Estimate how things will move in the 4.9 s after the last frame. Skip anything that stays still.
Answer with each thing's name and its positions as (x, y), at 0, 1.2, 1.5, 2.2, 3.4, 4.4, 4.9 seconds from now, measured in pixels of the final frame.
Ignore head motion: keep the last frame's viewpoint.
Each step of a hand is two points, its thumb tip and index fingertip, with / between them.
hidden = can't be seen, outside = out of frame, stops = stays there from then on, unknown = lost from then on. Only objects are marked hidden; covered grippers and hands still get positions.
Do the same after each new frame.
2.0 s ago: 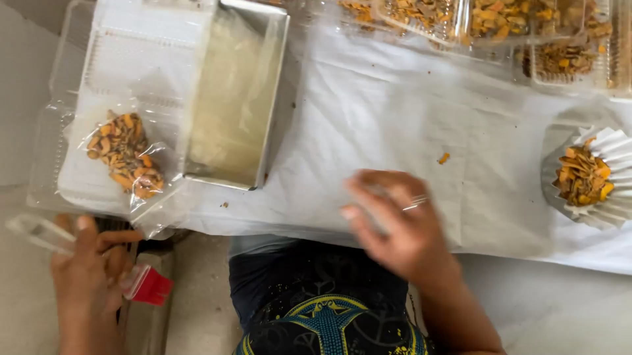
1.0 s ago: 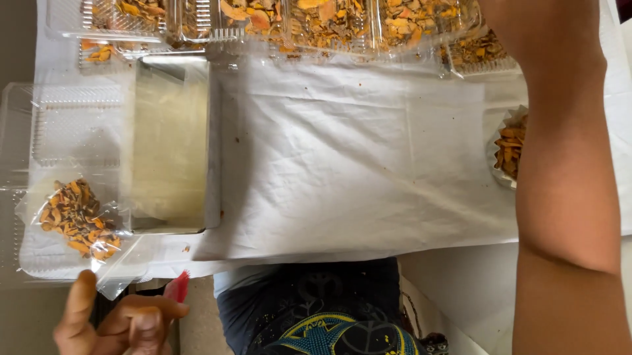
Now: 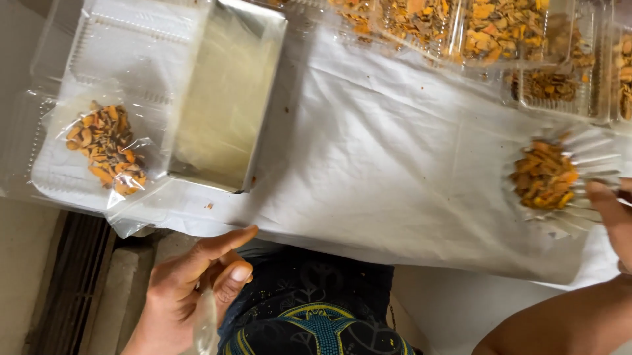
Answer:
red silicone brush with clear handle: (207, 301) (94, 122) (153, 103) hidden (155, 115) stops
small clear zip bag: hidden hidden hidden hidden (434, 170) (463, 158) (455, 158)
left hand: (246, 273)/(250, 230) (120, 136)/(131, 109) (127, 138)/(165, 100) (230, 101)/(218, 105) (400, 168)/(409, 145) (370, 176)/(390, 163) (379, 165)/(393, 158)

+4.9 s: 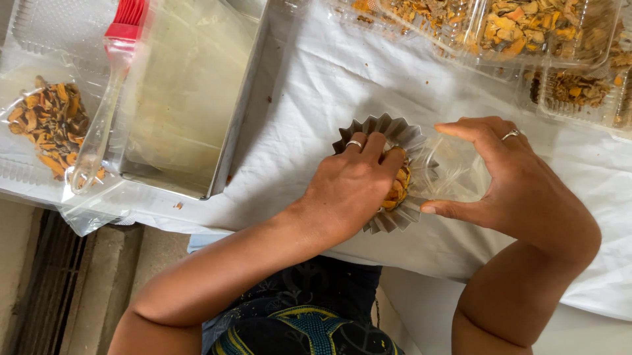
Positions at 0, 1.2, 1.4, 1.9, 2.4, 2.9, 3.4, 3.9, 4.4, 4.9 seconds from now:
small clear zip bag: (454, 170) (422, 170) (422, 170) (421, 167) (433, 168) (498, 144) (464, 149) (464, 156) (443, 165) (439, 162)
left hand: (369, 168)/(385, 162) (367, 199)/(406, 147) (385, 175)/(404, 145) (389, 167)/(398, 147) (377, 166)/(394, 153) (382, 179)/(402, 158) (383, 182)/(399, 170) (378, 184)/(388, 172) (413, 170)/(411, 149) (386, 180)/(437, 137)
right hand: (426, 215)/(437, 129) (397, 220)/(421, 120) (394, 221)/(420, 122) (392, 222)/(420, 121) (419, 231)/(445, 117) (467, 206)/(512, 93) (433, 196)/(476, 100) (433, 206)/(468, 107) (405, 210)/(444, 115) (409, 209)/(436, 112)

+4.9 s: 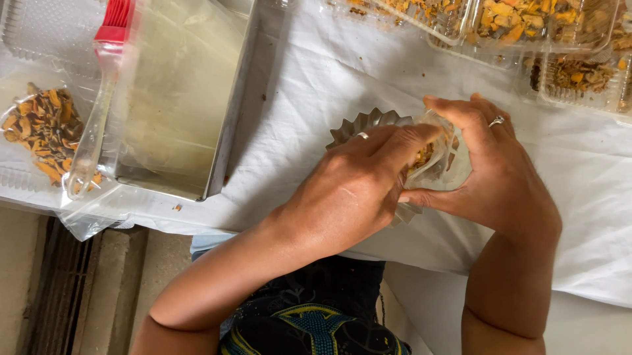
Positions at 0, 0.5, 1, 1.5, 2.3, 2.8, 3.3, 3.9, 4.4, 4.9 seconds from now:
small clear zip bag: (436, 154) (443, 149) (433, 160) (492, 127) (464, 133) (458, 134) (456, 135) (460, 141) (429, 155) (429, 158)
left hand: (382, 175)/(432, 129) (426, 205)/(416, 158) (442, 244)/(438, 162) (379, 181)/(391, 151) (364, 167)/(383, 150) (362, 173)/(383, 148) (367, 173)/(387, 150) (361, 164)/(386, 154) (388, 159)/(398, 135) (374, 192)/(430, 143)
right hand: (408, 203)/(432, 103) (414, 199)/(450, 94) (394, 199)/(432, 116) (446, 164)/(520, 74) (419, 166)/(476, 84) (416, 166)/(470, 84) (414, 169)/(466, 85) (420, 179)/(463, 93) (387, 187)/(426, 113) (397, 194)/(424, 111)

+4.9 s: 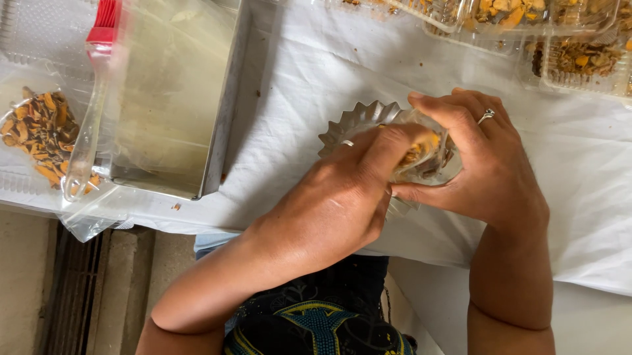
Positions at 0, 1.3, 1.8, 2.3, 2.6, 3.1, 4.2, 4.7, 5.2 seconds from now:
small clear zip bag: (427, 150) (484, 125) (455, 131) (454, 128) (452, 129) (452, 129) (448, 132) (449, 131) (442, 138)
left hand: (369, 186)/(423, 135) (397, 159)/(407, 102) (393, 162)/(393, 152) (390, 160)/(399, 146) (384, 159)/(393, 152) (392, 156)/(402, 145) (366, 168)/(376, 172) (369, 166)/(379, 178) (401, 151)/(415, 131)
right hand: (394, 188)/(420, 101) (438, 180)/(507, 68) (415, 176)/(471, 72) (415, 173)/(469, 72) (413, 173)/(466, 73) (415, 171)/(468, 72) (415, 176)/(461, 75) (415, 176)/(457, 75) (404, 187)/(439, 86)

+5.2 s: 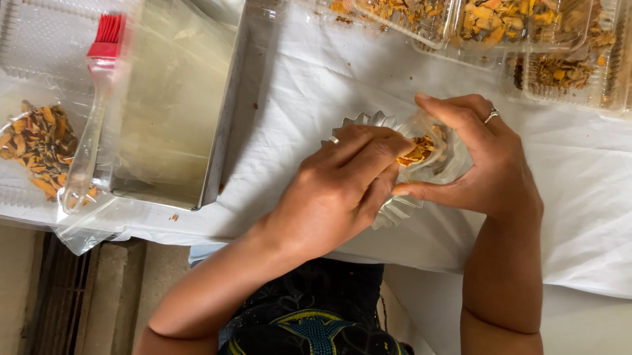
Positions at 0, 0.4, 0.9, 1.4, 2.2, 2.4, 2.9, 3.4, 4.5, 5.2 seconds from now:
small clear zip bag: (433, 148) (435, 150) (429, 148) (450, 135) (446, 132) (444, 132) (443, 133) (443, 134) (434, 140) (433, 142)
left hand: (394, 161)/(407, 142) (388, 167)/(424, 125) (438, 208)/(403, 151) (373, 163)/(383, 149) (353, 190)/(359, 189) (348, 193)/(357, 182) (366, 183)/(375, 189) (358, 182)/(372, 191) (358, 167)/(360, 164) (357, 150)/(361, 163)
right hand: (397, 195)/(428, 99) (400, 191)/(427, 99) (402, 195)/(436, 101) (415, 183)/(469, 83) (410, 170)/(461, 78) (409, 169)/(459, 77) (407, 173)/(456, 80) (406, 176)/(452, 81) (404, 185)/(449, 90) (398, 188)/(439, 95)

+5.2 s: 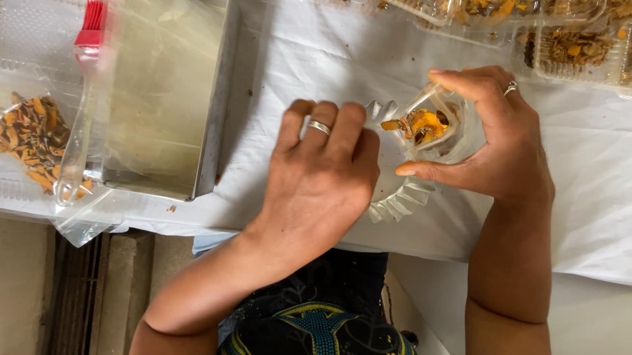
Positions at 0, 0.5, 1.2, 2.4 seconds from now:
small clear zip bag: (434, 126) (431, 128) (447, 137) (446, 173)
left hand: (352, 136)/(357, 150) (422, 154)/(400, 122) (424, 164)/(439, 142) (402, 183)/(454, 119)
right hand: (397, 176)/(440, 76) (398, 170)/(434, 80) (405, 183)/(461, 77) (480, 150)/(470, 126)

